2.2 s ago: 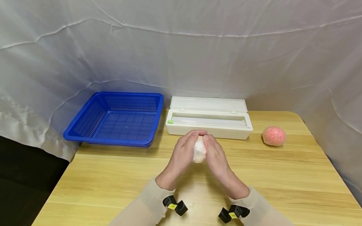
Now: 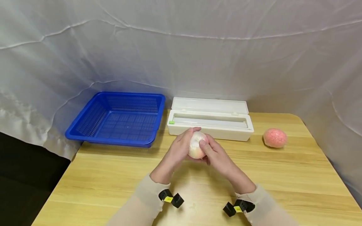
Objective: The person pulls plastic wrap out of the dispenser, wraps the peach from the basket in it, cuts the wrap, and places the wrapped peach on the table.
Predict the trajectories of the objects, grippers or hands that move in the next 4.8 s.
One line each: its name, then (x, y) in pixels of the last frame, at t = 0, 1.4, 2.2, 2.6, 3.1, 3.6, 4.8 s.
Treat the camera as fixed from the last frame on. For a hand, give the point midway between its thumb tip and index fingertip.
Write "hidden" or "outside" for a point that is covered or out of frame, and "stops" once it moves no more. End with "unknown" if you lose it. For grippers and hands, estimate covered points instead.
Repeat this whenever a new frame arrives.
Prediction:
pink and cream peach in plastic wrap: (198, 145) (202, 141) (204, 148) (204, 149) (202, 147) (200, 146) (196, 144)
left hand: (198, 128) (199, 127) (204, 134) (206, 136) (202, 133) (200, 132) (197, 130)
right hand: (199, 140) (204, 136) (206, 137) (205, 137) (206, 134) (203, 136) (196, 146)

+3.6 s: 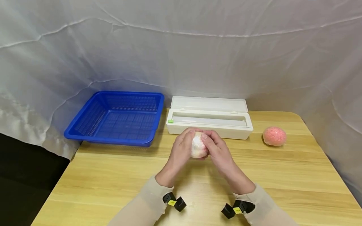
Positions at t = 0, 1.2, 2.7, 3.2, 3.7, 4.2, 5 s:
right hand: (202, 135) (195, 145) (196, 145) (201, 139) (198, 143) (198, 140) unknown

